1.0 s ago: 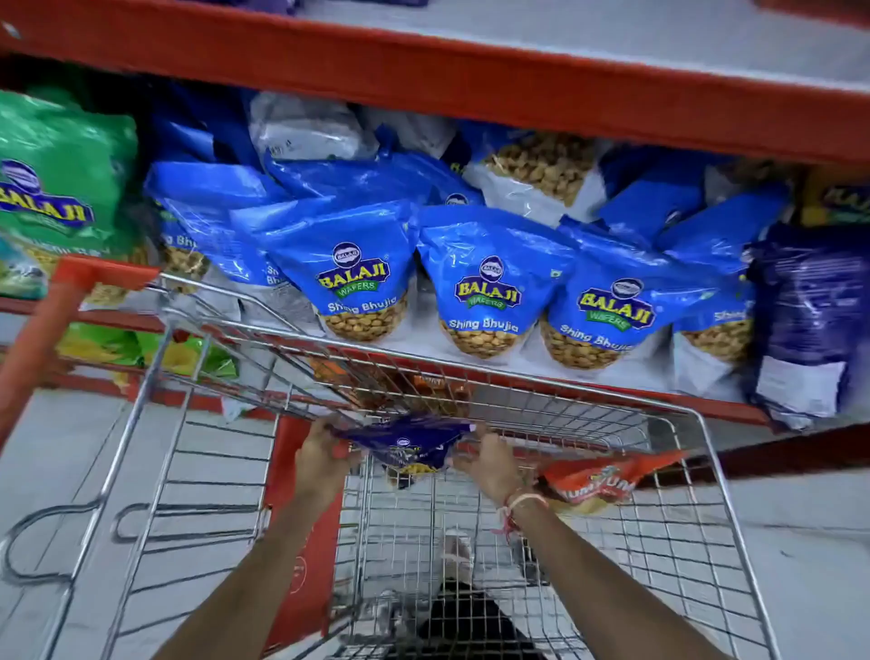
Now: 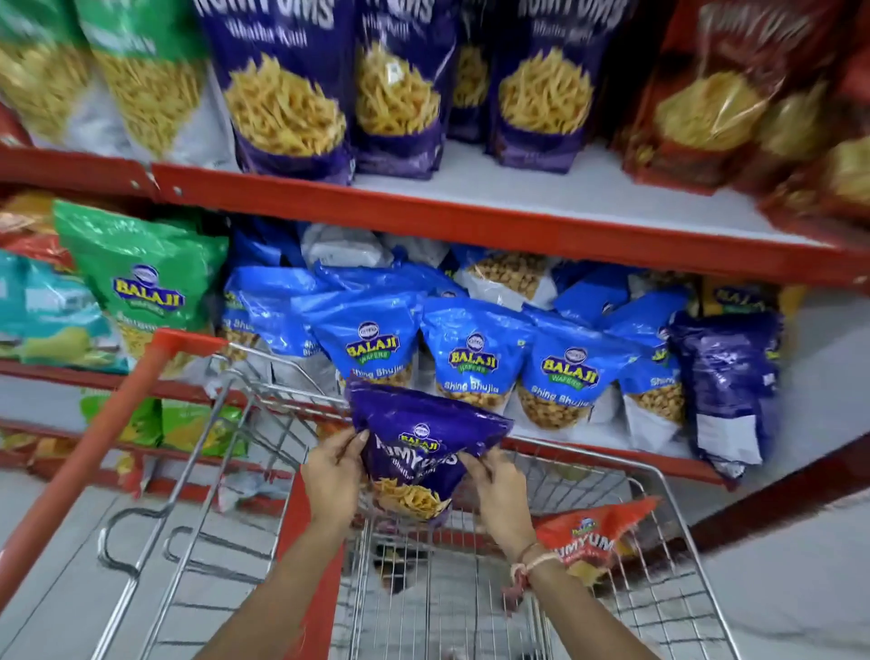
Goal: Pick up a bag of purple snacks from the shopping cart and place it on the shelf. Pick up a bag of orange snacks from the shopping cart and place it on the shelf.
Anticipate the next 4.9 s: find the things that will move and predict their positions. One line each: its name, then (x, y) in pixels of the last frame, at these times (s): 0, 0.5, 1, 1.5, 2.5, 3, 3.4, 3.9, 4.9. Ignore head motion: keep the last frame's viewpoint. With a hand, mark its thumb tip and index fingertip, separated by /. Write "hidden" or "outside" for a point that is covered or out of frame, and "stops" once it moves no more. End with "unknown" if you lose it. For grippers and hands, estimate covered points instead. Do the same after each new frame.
purple Numyums snack bag: (416, 457) (481, 274) outside (550, 48) (553, 48) (555, 55) stops
orange Numyums snack bag: (587, 542) (587, 542) (587, 542) (587, 542) (587, 542) (587, 542) (587, 542) (586, 534) (627, 438)
left hand: (363, 434)/(366, 434) (390, 216)/(398, 217) outside outside (437, 44)/(460, 87) (465, 161)/(491, 189) (495, 419)/(499, 408) (539, 540)/(527, 532) (555, 411)/(553, 413)
right hand: (464, 457)/(465, 470) (559, 246)/(565, 276) outside outside/(633, 4) (657, 43)/(587, 99) (643, 186)/(618, 205) (666, 457)/(654, 436) (634, 533)/(635, 516) (673, 436)/(672, 419)

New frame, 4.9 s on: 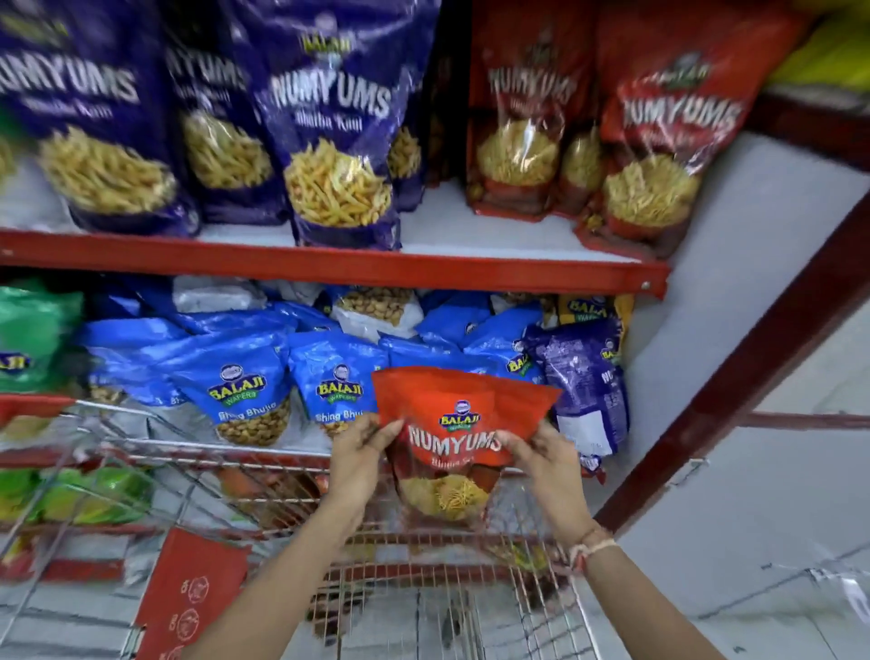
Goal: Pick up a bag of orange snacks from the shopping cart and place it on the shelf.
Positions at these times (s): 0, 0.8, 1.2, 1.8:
orange Numyums snack bag: (455, 444) (604, 53) (575, 22) (540, 45)
left hand: (398, 428)/(399, 430) (485, 65)/(490, 72) (484, 39)/(485, 50) (439, 104)/(468, 132)
right hand: (498, 437)/(502, 421) (625, 88)/(626, 82) (586, 63)/(604, 60) (594, 102)/(569, 143)

